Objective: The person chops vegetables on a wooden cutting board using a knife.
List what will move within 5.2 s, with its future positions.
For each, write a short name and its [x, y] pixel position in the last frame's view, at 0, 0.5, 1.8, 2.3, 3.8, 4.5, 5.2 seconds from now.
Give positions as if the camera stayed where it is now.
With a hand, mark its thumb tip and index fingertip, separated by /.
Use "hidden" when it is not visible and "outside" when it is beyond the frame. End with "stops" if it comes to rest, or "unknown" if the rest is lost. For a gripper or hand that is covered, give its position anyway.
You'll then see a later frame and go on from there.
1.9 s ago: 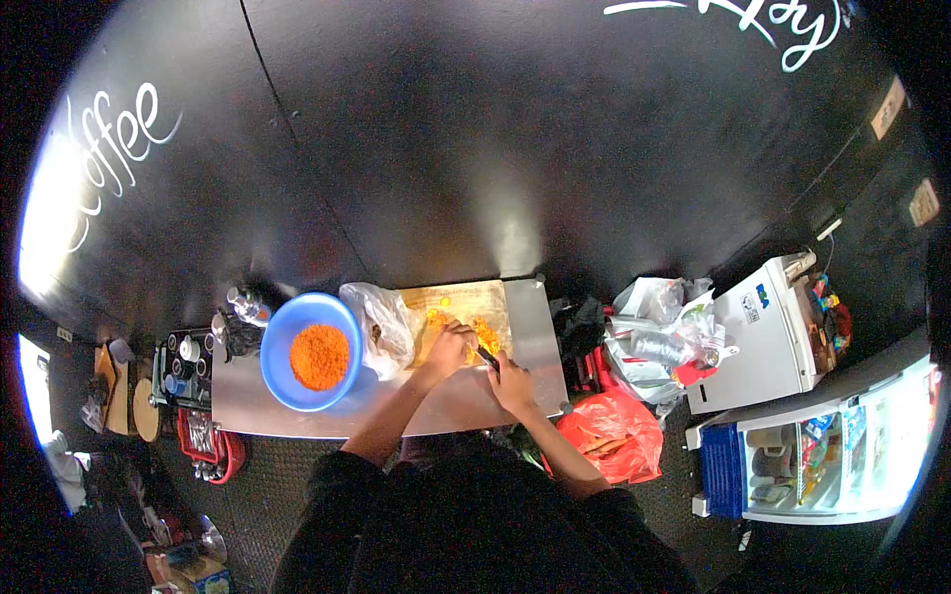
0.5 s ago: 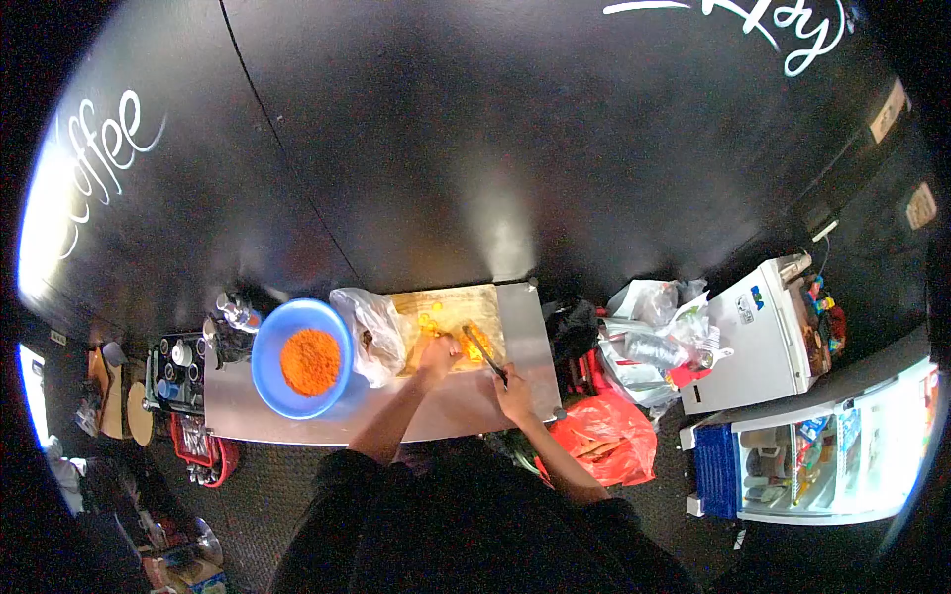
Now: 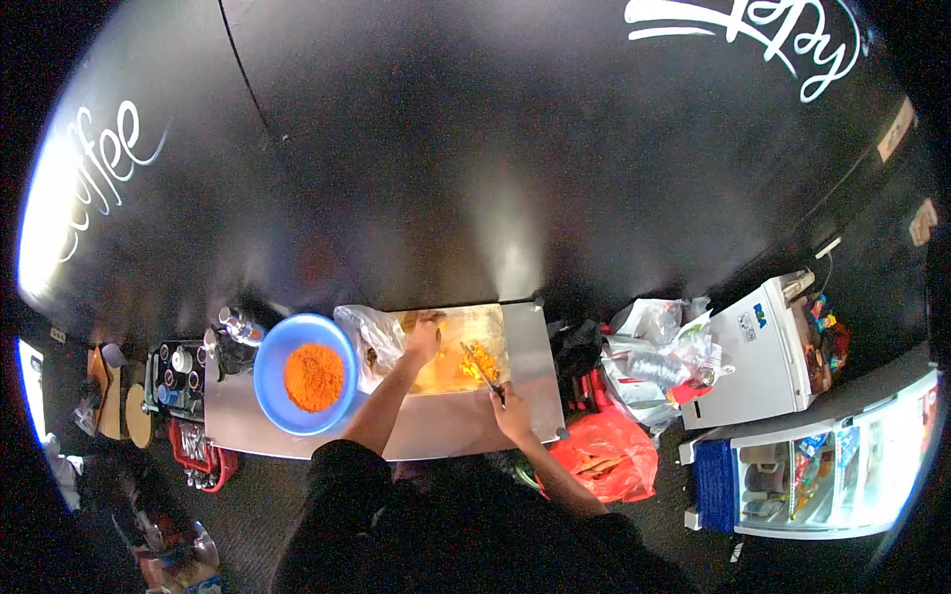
black-handled kitchen knife: [484, 374] [487, 383] [465, 373] [463, 367] stops
orange carrot slice: hidden [438, 333] [448, 380] stops
left hand: [437, 328]/[442, 317] [442, 330]/[444, 326] [454, 389]/[454, 380] [451, 393]/[451, 378] [454, 395]/[455, 379] stops
right hand: [494, 393]/[503, 389] [494, 400]/[502, 394] [468, 397]/[480, 395] [469, 391]/[479, 385] [464, 388]/[469, 384] stops

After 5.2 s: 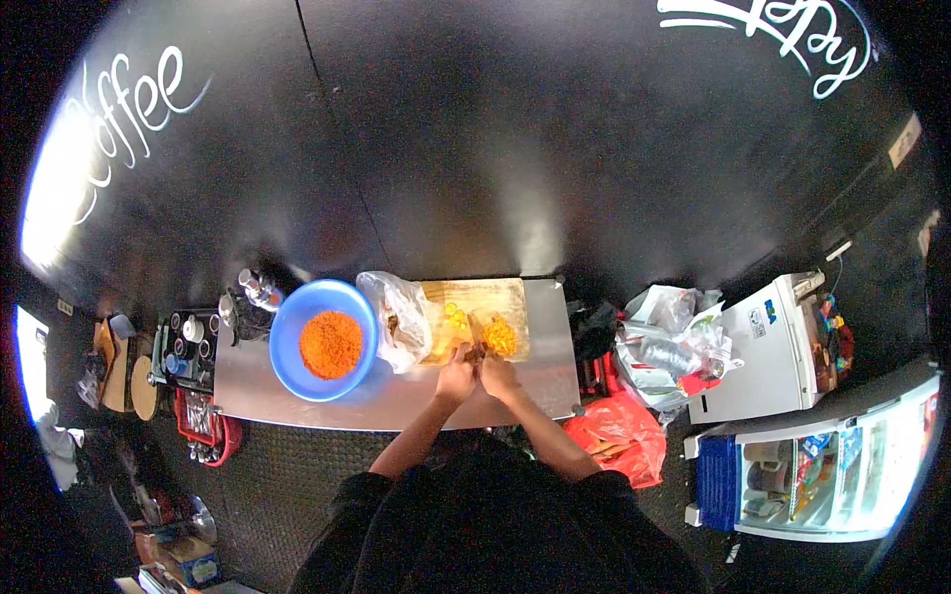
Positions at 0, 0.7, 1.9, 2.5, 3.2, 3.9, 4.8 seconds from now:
black-handled kitchen knife: [478, 340] [486, 336] [494, 342] [495, 346] [494, 348] [495, 361] [491, 352]
orange carrot slice: hidden hidden hidden hidden hidden [449, 317] [479, 348]
left hand: [474, 369]/[474, 356] [470, 359]/[472, 348] [484, 337]/[496, 333] [488, 347]/[498, 342] [443, 311]/[448, 301] [452, 316]/[453, 311] [476, 344]/[478, 340]
right hand: [478, 361]/[491, 353] [493, 354]/[502, 351] [512, 362]/[514, 347] [510, 364]/[510, 343] [510, 373]/[517, 358] [499, 382]/[505, 369] [492, 369]/[502, 359]

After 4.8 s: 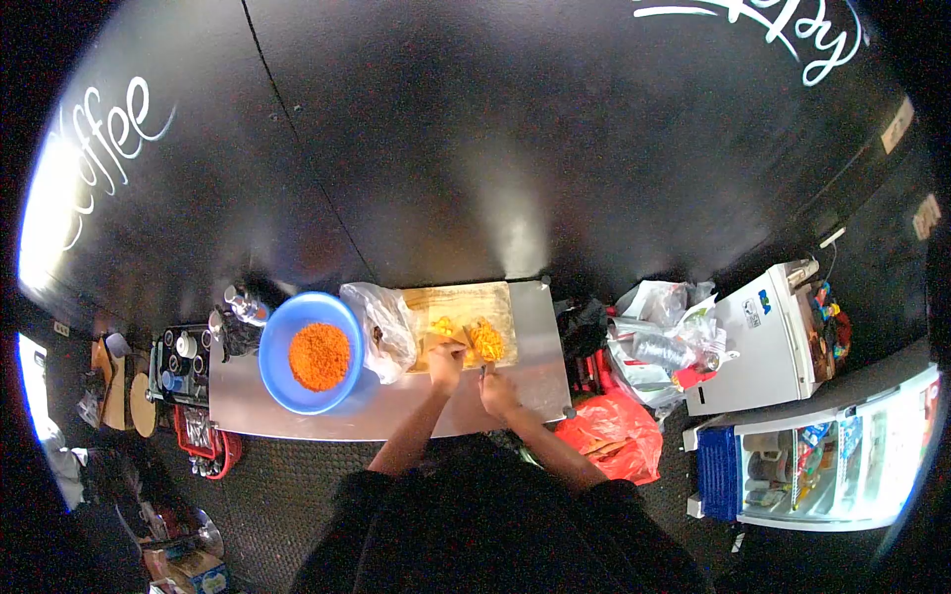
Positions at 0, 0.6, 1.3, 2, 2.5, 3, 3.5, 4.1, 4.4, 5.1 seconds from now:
black-handled kitchen knife: [477, 358] [472, 350] [468, 345] [467, 344] [466, 342] [463, 344] [470, 344] [477, 341] stops
left hand: [461, 351]/[464, 346] [464, 351]/[460, 350] [464, 353]/[461, 352] [462, 355]/[460, 351] [461, 356]/[460, 352] [461, 360]/[461, 355] [459, 357]/[460, 354] [457, 349]/[461, 345] [473, 356]/[483, 351] [468, 336]/[476, 325]
right hand: [478, 375]/[489, 364] [475, 373]/[486, 361] [469, 373]/[481, 363] [471, 375]/[479, 364] [468, 369]/[476, 357] [468, 372]/[476, 362] [473, 370]/[484, 363] [499, 365]/[505, 351] stops

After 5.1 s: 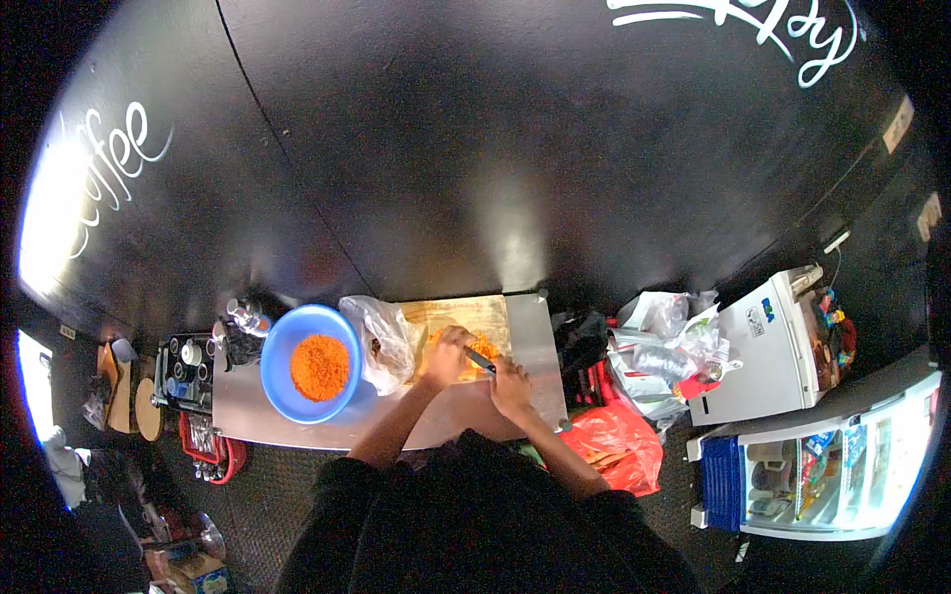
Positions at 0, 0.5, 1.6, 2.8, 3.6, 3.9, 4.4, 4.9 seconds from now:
orange carrot slice: hidden [439, 333] [459, 366] stops
left hand: [463, 350]/[470, 339] [437, 340]/[443, 328] [463, 364]/[459, 360] [461, 367]/[457, 364] stops
right hand: [495, 377]/[500, 363] [505, 380]/[514, 370] [476, 385]/[486, 378] [474, 385]/[482, 375] [468, 388]/[478, 379] [465, 388]/[475, 379] stops

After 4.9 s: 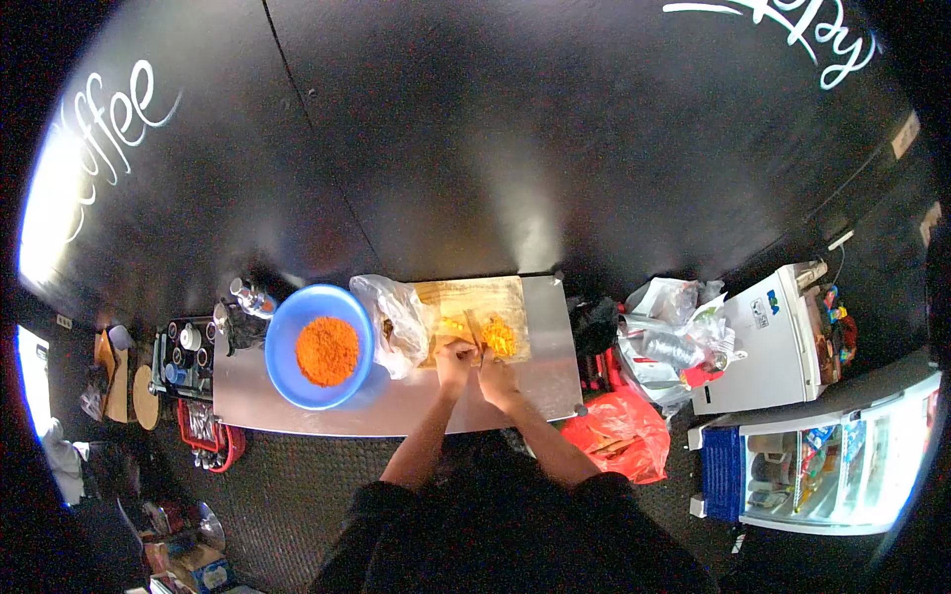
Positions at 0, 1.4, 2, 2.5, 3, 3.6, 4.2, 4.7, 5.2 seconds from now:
black-handled kitchen knife: [477, 337] [483, 340] [490, 348] [496, 351] [491, 341] [491, 352] stops
left hand: [473, 351]/[473, 348] [465, 346]/[470, 343] [478, 349]/[489, 344] [478, 349]/[488, 349] [459, 326]/[468, 316] [445, 324]/[445, 318] [442, 321]/[445, 317] [447, 323]/[454, 313] [447, 324]/[448, 320]
right hand: [480, 366]/[490, 356] [508, 363]/[513, 351] [509, 363]/[511, 351] [515, 364]/[517, 350] [516, 365]/[521, 353] [509, 375]/[516, 363] stops

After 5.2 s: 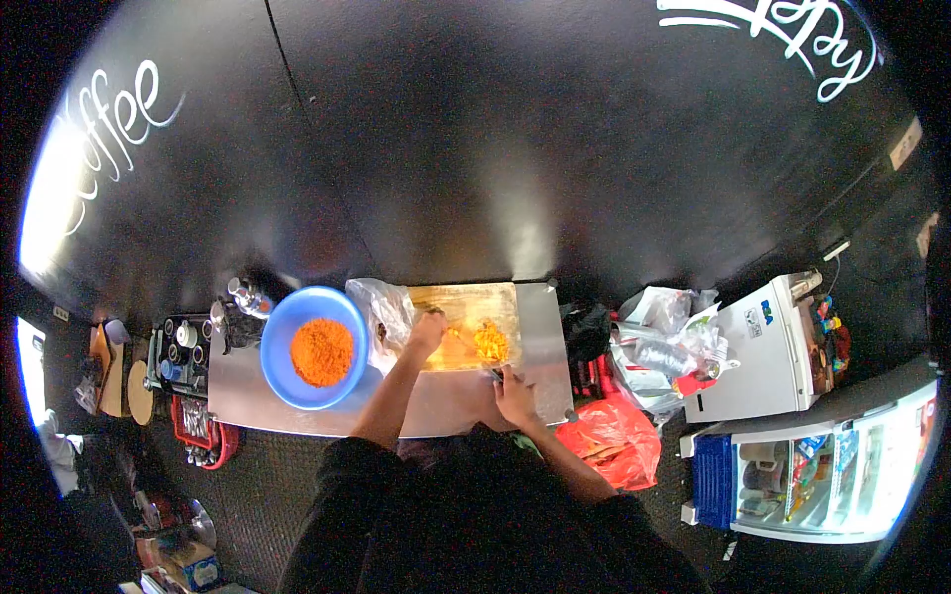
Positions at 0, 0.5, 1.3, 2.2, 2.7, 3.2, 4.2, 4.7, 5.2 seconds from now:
black-handled kitchen knife: [483, 359] [476, 351] [473, 347] [467, 340] stops
orange carrot slice: [446, 324] [444, 342] [461, 352] [462, 357] [460, 356] [462, 352] hidden hidden hidden
orange carrot slice: hidden hidden hidden hidden hidden hidden [442, 340] [456, 354] [455, 358]
left hand: [441, 329]/[442, 324] [445, 345]/[443, 341] [460, 345]/[459, 342] [460, 345]/[458, 342] [457, 347]/[457, 343] [458, 349]/[458, 347] [444, 339]/[441, 328] [454, 349]/[455, 344] [450, 349]/[452, 344]
right hand: [497, 383]/[505, 370] [480, 376]/[490, 367] [475, 370]/[486, 365] [468, 362]/[479, 359] [467, 368]/[475, 363] [469, 364]/[477, 352] [466, 362]/[474, 351] [467, 359]/[476, 354] [463, 368]/[474, 360]

